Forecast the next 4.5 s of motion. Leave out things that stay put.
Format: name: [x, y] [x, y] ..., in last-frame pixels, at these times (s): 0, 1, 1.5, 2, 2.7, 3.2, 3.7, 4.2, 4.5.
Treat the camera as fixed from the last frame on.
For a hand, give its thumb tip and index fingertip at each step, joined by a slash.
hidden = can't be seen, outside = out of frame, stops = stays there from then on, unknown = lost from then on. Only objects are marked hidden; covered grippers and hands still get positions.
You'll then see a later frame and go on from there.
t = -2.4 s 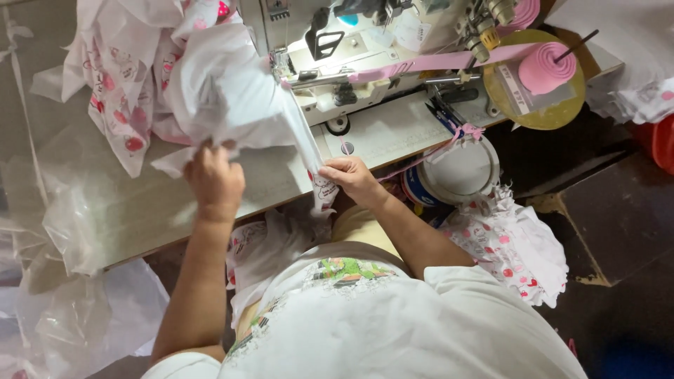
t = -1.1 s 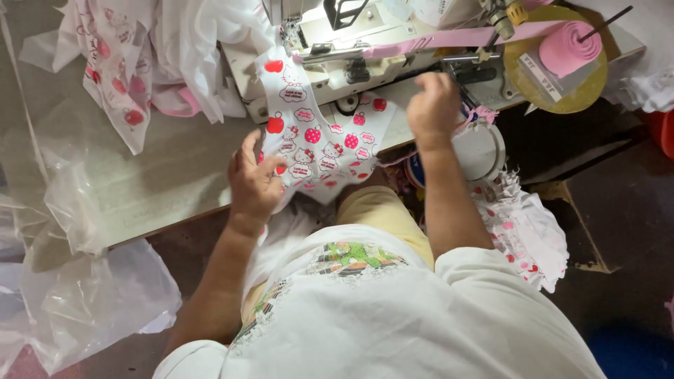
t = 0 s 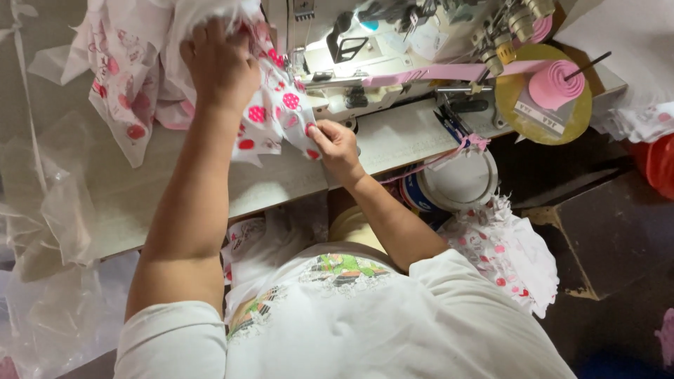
white garment with red and pink apple print: [258, 84] [243, 41] [266, 154] [214, 168] [185, 112] [192, 131] [211, 118] [235, 119] [248, 120]
left hand: [247, 60]/[243, 47] [223, 52]/[240, 26] [281, 156]/[278, 125] [237, 170]/[258, 160] [241, 173]/[245, 180] [202, 189]/[177, 177] [212, 126]/[211, 110] [274, 121]/[281, 101] [294, 111]/[292, 88]
right hand: [310, 133]/[311, 142] [302, 119]/[299, 95] [299, 178]/[296, 175] [243, 174]/[225, 173] [171, 126]/[166, 131] [251, 183]/[250, 168] [257, 185]/[259, 168] [315, 163]/[317, 168] [349, 141]/[350, 144]

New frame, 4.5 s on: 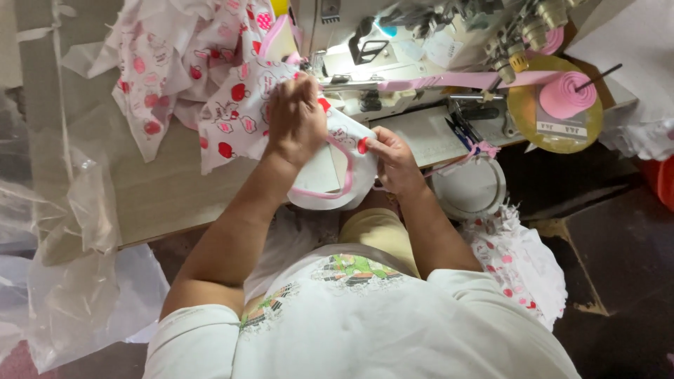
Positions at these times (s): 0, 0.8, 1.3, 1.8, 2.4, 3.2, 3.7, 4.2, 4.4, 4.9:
white garment with red and pink apple print: [269, 116] [288, 108] [277, 105] [276, 124] [279, 132] [273, 113] [263, 90] [254, 94] [252, 90] [251, 83]
white garment with red and pink apple print: [147, 74] [147, 74] [147, 74] [147, 74] [147, 74] [147, 74] [147, 74] [145, 74] [13, 78] hidden
left hand: [313, 109]/[313, 87] [287, 83]/[282, 56] [319, 170]/[320, 152] [265, 166]/[262, 156] [283, 187]/[284, 180] [258, 130]/[278, 125] [236, 64]/[246, 52] [107, 81]/[107, 83] outside/[1, 58] [46, 204]/[47, 184]
right hand: [365, 141]/[366, 144] [333, 151]/[334, 157] [318, 145]/[317, 135] [332, 144]/[336, 132] [333, 144]/[328, 127] [342, 132]/[333, 119] [332, 109]/[322, 100] [307, 172]/[295, 159] [261, 164]/[251, 144] [228, 142]/[210, 88]

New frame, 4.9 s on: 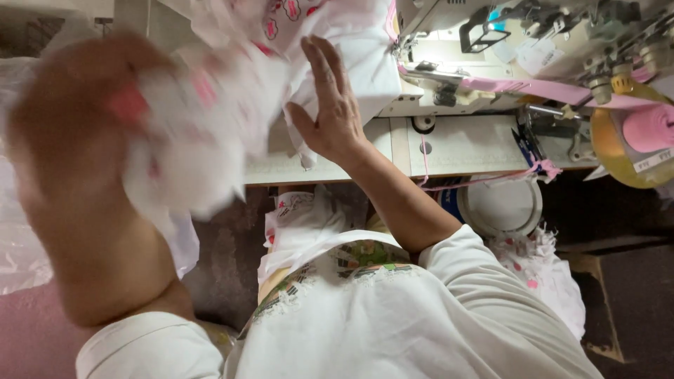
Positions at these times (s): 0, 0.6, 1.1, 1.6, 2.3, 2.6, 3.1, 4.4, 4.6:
white garment with red and pink apple print: [337, 53] outside stops
white garment with red and pink apple print: [200, 132] [283, 119] [286, 123] [247, 140] [258, 114] [329, 134] [324, 128] [347, 61] [350, 68]
left hand: [175, 124]/[176, 105] [111, 64]/[107, 45] [260, 142]/[263, 134] [152, 73]/[128, 60] [159, 8]/[141, 12] [336, 47]/[345, 35] [380, 92]/[387, 69] [308, 9]/outside [325, 67]/[323, 45]
right hand: [301, 107]/[306, 48] [362, 153]/[349, 123] [369, 142]/[360, 114] [311, 189]/[321, 186] [316, 164]/[294, 141] [382, 149]/[369, 142] [401, 154]/[397, 158] [388, 98]/[393, 116] [392, 105]/[391, 112]

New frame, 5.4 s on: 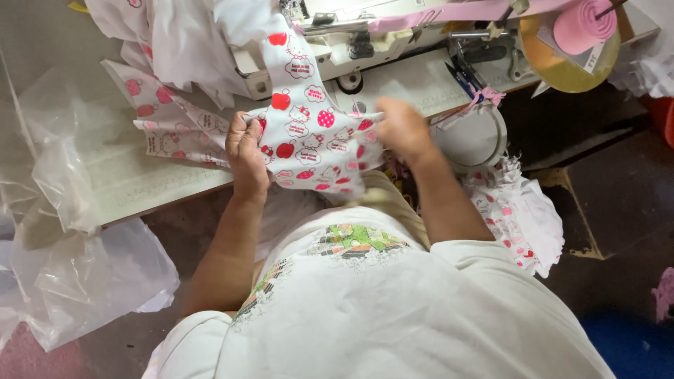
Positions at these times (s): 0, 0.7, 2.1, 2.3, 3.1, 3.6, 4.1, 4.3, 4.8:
white garment with red and pink apple print: [295, 121] [284, 95] [221, 28] [220, 18] [290, 118] [216, 125] [245, 88] [248, 91] [258, 97]
left hand: [259, 125]/[264, 128] [265, 142]/[279, 132] [245, 9]/outside outside [288, 201]/[290, 191] [221, 192]/[213, 151] [277, 64]/[292, 37] [281, 78]/[291, 44] [263, 65]/[280, 55]
right hand: [381, 128]/[380, 121] [322, 95]/[321, 109] [304, 62]/[299, 46] [304, 72]/[298, 48] [410, 94]/[410, 98] [271, 144]/[271, 126] [302, 97]/[298, 83] [296, 96]/[296, 41] [345, 113]/[334, 100]

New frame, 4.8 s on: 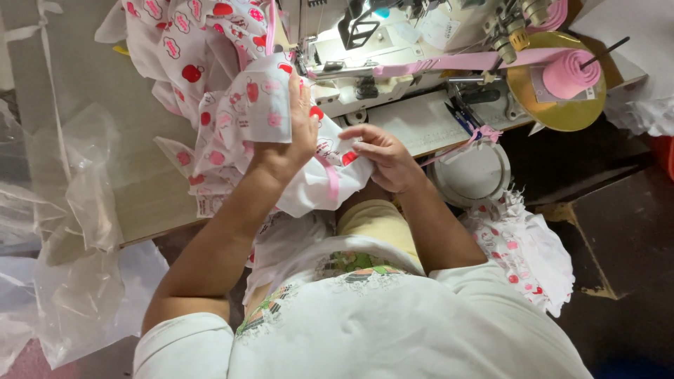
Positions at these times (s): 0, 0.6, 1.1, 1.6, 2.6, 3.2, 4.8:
white garment with red and pink apple print: [274, 132] [284, 133] [281, 118] [267, 111] [274, 123] [251, 84] [99, 95]
left hand: [280, 104]/[295, 95] [306, 148]/[308, 120] [268, 68]/[268, 41] [310, 166]/[313, 144] [255, 187]/[270, 176] [210, 71]/[226, 71] unknown
right hand: [352, 146]/[342, 135] [352, 144]/[351, 146] [335, 156]/[330, 158] [334, 147]/[331, 113] [340, 143]/[334, 122] [325, 95]/[315, 89] [163, 174]/[160, 170]

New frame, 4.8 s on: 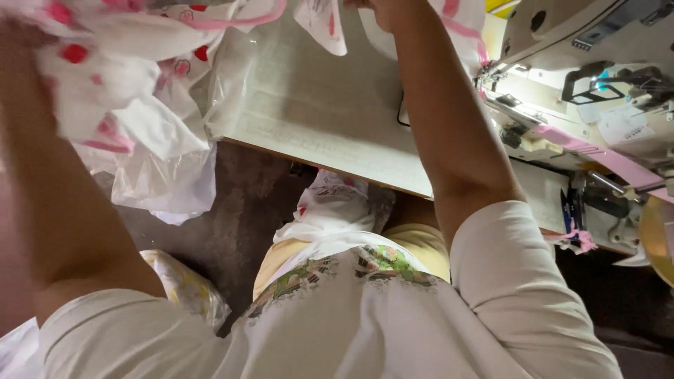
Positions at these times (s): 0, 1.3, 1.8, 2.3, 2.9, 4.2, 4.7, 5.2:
white garment with red and pink apple print: [369, 21] [345, 50] stops
white garment with red and pink apple print: hidden [375, 189] [607, 225] [581, 220] [416, 160] [372, 153] [429, 145] [425, 161]
right hand: [310, 109]/[306, 103] [403, 191]/[397, 187] outside outside [519, 194]/[536, 187] [389, 194]/[395, 176] [448, 166]/[440, 164] [452, 204]/[452, 207]

